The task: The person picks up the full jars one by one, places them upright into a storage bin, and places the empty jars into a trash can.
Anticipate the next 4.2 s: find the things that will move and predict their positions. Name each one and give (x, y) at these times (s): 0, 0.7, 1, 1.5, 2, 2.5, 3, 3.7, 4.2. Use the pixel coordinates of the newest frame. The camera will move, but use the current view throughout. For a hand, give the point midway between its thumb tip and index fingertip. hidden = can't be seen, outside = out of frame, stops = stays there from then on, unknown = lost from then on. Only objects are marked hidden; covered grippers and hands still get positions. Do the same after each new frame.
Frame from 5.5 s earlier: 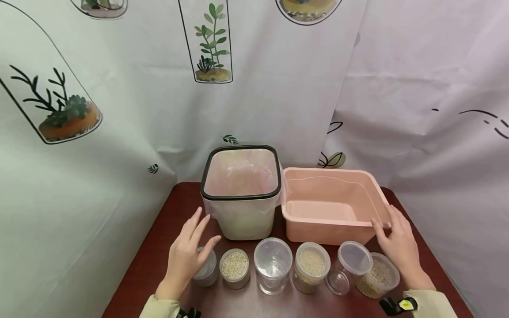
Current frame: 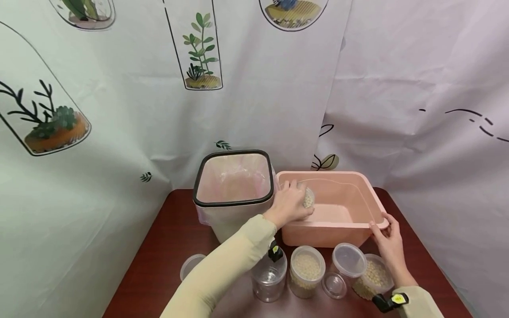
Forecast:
small clear jar of pale grains: (305, 201) (304, 208) (302, 211) (302, 216) (299, 216) (296, 216) stops
left hand: (307, 199) (301, 210) (301, 216) (297, 217) (305, 212) (307, 218) (309, 246) (313, 274) (316, 274)

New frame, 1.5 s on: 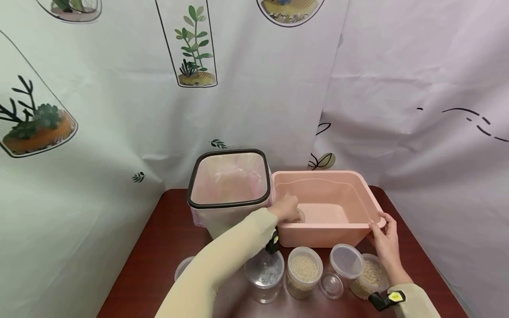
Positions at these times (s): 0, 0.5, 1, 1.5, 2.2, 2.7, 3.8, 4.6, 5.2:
tall clear jar of pale grains: (304, 272) (304, 272) (304, 272) (304, 272) (304, 272) (305, 273) (309, 266) (316, 246) (326, 221)
left hand: (294, 217) (302, 213) (304, 219) (307, 248) (310, 276) (313, 276) (313, 266) (322, 247) (332, 220)

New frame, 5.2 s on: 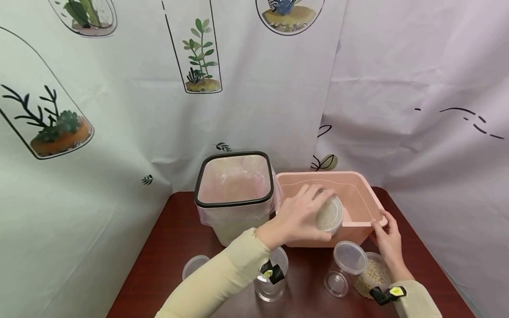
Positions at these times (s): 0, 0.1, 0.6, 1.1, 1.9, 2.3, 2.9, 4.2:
tall clear jar of pale grains: (327, 216) (329, 212) (336, 198) (331, 199) (331, 206) (331, 208) (331, 212) (326, 213)
left hand: (333, 216) (335, 211) (341, 196) (336, 195) (334, 206) (333, 207) (332, 210) (343, 211)

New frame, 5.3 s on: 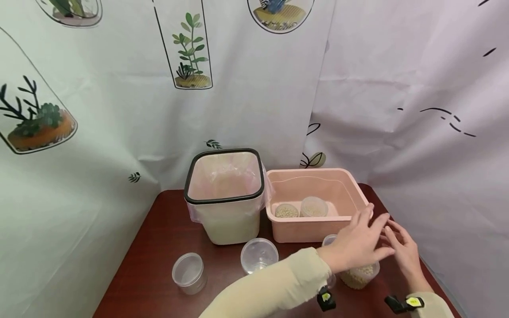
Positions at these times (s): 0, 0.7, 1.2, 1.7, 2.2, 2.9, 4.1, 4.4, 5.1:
wide clear jar of beans: (360, 274) (360, 274) (362, 271) (364, 268) (367, 265) (375, 269) (386, 227) (372, 208) (354, 193)
left hand: (393, 235) (399, 269) (382, 269) (371, 267) (371, 266) (381, 271) (389, 228) (376, 209) (357, 194)
right hand: (387, 226) (407, 238) (411, 239) (416, 240) (409, 239) (410, 240) (400, 229) (387, 223) (367, 213)

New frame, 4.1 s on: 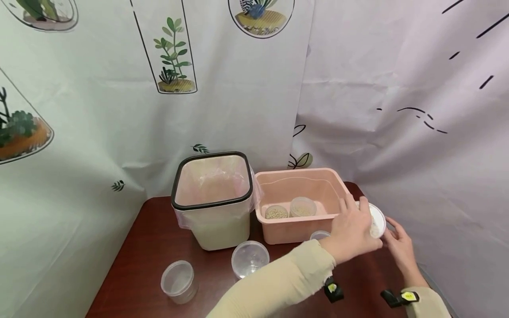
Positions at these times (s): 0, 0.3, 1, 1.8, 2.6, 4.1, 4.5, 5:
wide clear jar of beans: (370, 223) (356, 205) (339, 191) (335, 196) (337, 200) (326, 209) stops
left hand: (373, 223) (360, 206) (342, 192) (338, 199) (338, 201) (334, 203) (329, 193) (305, 193)
right hand: (383, 224) (372, 218) (352, 210) (351, 211) (353, 211) (355, 209) (366, 210) (363, 216)

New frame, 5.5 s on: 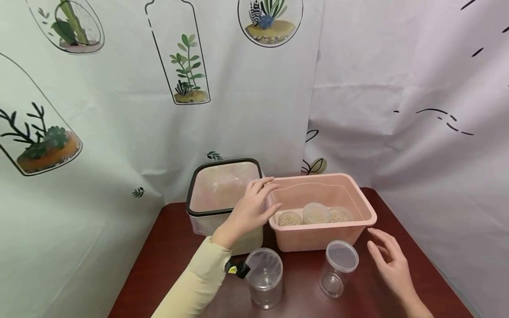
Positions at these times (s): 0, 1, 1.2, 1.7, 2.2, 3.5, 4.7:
tall narrow empty clear jar: (338, 268) (338, 268) (337, 268) (337, 265) (339, 250) (303, 182) (243, 185)
left hand: (276, 197) (204, 208) (199, 209) (197, 211) stops
right hand: (369, 239) (350, 261) (347, 264) (342, 263) (353, 244) (321, 179) (250, 186)

